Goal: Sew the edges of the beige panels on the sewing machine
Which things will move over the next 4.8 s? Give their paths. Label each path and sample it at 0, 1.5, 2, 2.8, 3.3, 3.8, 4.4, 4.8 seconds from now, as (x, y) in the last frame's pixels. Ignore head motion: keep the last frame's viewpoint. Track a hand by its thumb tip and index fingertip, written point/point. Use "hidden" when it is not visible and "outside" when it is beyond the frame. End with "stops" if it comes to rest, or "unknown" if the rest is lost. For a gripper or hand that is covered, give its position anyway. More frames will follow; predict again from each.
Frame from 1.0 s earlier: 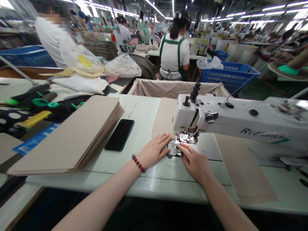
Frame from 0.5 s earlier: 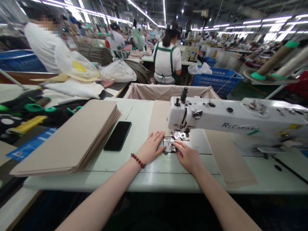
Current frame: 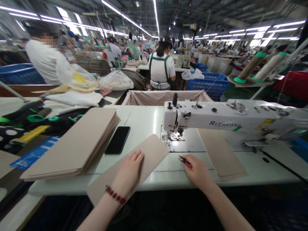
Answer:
beige panel: (131, 170) (152, 184) (78, 138) stops
beige panel: (219, 151) (219, 151) (219, 151) (212, 155) (156, 184) (154, 173) (157, 171) (157, 171)
thread snips: (185, 162) (195, 184) (220, 173) (199, 182) (204, 158) (172, 150) stops
left hand: (138, 161)/(145, 154) (145, 171)/(143, 174) (79, 120)/(68, 124) (160, 160)/(163, 145) (154, 178)/(158, 166) (157, 162)/(161, 150) (161, 156)/(165, 145) (161, 156)/(165, 144)
right hand: (185, 163)/(181, 160) (193, 184)/(189, 171) (217, 175)/(217, 163) (201, 183)/(193, 177) (206, 158)/(200, 152) (175, 152)/(167, 142) stops

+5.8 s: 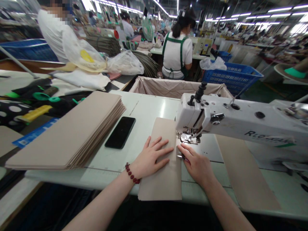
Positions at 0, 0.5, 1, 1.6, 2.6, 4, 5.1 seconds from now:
beige panel: (162, 156) (164, 142) (165, 130) (167, 118) (166, 116) (140, 182) (151, 189)
thread snips: (183, 157) (182, 157) (183, 157) (183, 156) (184, 156) (215, 221) (208, 213)
left hand: (168, 159)/(174, 149) (168, 160)/(174, 149) (168, 161)/(174, 149) (172, 152)/(174, 139) (173, 150)/(176, 136) (149, 177)/(161, 168) (197, 205)/(195, 212)
right hand: (187, 158)/(179, 146) (187, 158)/(179, 146) (187, 158)/(179, 146) (188, 158)/(179, 146) (187, 158)/(179, 147) (208, 217)/(208, 224) (209, 222)/(209, 223)

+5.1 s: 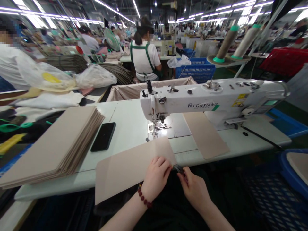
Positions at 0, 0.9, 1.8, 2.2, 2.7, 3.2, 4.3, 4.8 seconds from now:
beige panel: (134, 168) (134, 171) (62, 140) (51, 143) stops
beige panel: (205, 135) (205, 135) (202, 131) (154, 174) (141, 177) (145, 162) (146, 158) (143, 149)
thread snips: (180, 171) (175, 171) (214, 156) (185, 148) (154, 139) (159, 139) stops
left hand: (170, 167)/(170, 172) (138, 159)/(132, 155) (76, 132)/(61, 123) (163, 173)/(168, 153) (144, 155)/(146, 145) (148, 144)/(148, 131) (146, 141)/(148, 132) (146, 142)/(149, 133)
right hand: (181, 175)/(182, 176) (174, 172)/(173, 159) (215, 156)/(210, 149) (141, 220)/(140, 215) (158, 139)/(149, 131) (161, 139)/(155, 132) stops

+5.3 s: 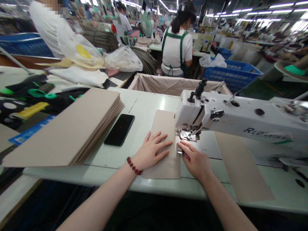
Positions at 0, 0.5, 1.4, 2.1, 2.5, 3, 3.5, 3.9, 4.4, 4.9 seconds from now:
beige panel: (163, 143) (164, 131) (166, 116) (166, 115) (165, 115) (165, 115) (162, 128) (133, 169) (156, 173) (154, 174)
thread snips: (184, 154) (184, 154) (184, 154) (184, 153) (184, 153) (184, 154) (184, 153) (194, 167) (220, 213) (205, 201)
left hand: (168, 152)/(173, 143) (167, 151)/(172, 142) (169, 149)/(171, 136) (169, 149)/(170, 135) unknown
right hand: (186, 154)/(179, 144) (186, 154)/(179, 143) (186, 154)/(179, 144) (186, 154)/(178, 144) (186, 154)/(178, 144) (185, 154)/(179, 144) (185, 154)/(179, 144) (195, 170)/(188, 160) (218, 214)/(215, 210) (208, 211)/(207, 212)

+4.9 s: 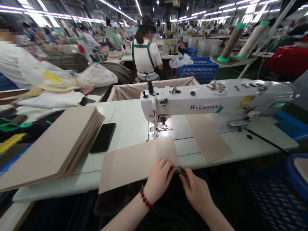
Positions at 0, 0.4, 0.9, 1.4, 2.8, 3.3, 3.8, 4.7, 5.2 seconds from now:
beige panel: (137, 164) (137, 163) (139, 170) (56, 147) (49, 144) stops
beige panel: (206, 137) (206, 137) (206, 137) (206, 137) (147, 176) (148, 171) (150, 167) (148, 153) (147, 141)
thread snips: (181, 171) (180, 169) (182, 173) (211, 168) (159, 141) stops
left hand: (174, 168)/(175, 170) (175, 171)/(176, 173) (143, 159)/(137, 148) (35, 135)/(40, 138) (144, 153)/(144, 141) unknown
right hand: (183, 177)/(183, 178) (182, 174)/(183, 177) (181, 173)/(179, 161) (212, 170)/(205, 158) (162, 143)/(156, 135) stops

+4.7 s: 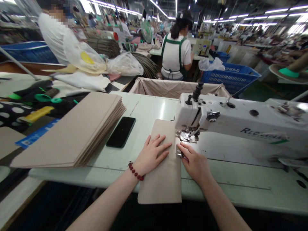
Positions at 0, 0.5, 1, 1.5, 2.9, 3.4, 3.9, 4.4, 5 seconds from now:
beige panel: (162, 158) (163, 145) (164, 133) (163, 123) (166, 117) (165, 116) (137, 169) (156, 169) (155, 169)
thread snips: (182, 155) (182, 155) (183, 156) (182, 155) (183, 155) (183, 155) (191, 163) (223, 215) (210, 202)
right hand: (185, 156)/(178, 145) (185, 157)/(178, 145) (185, 156)/(178, 145) (186, 156)/(178, 145) (185, 156)/(179, 146) (185, 156)/(179, 146) (192, 165)/(186, 157) (220, 217)/(217, 214) (213, 212)/(212, 213)

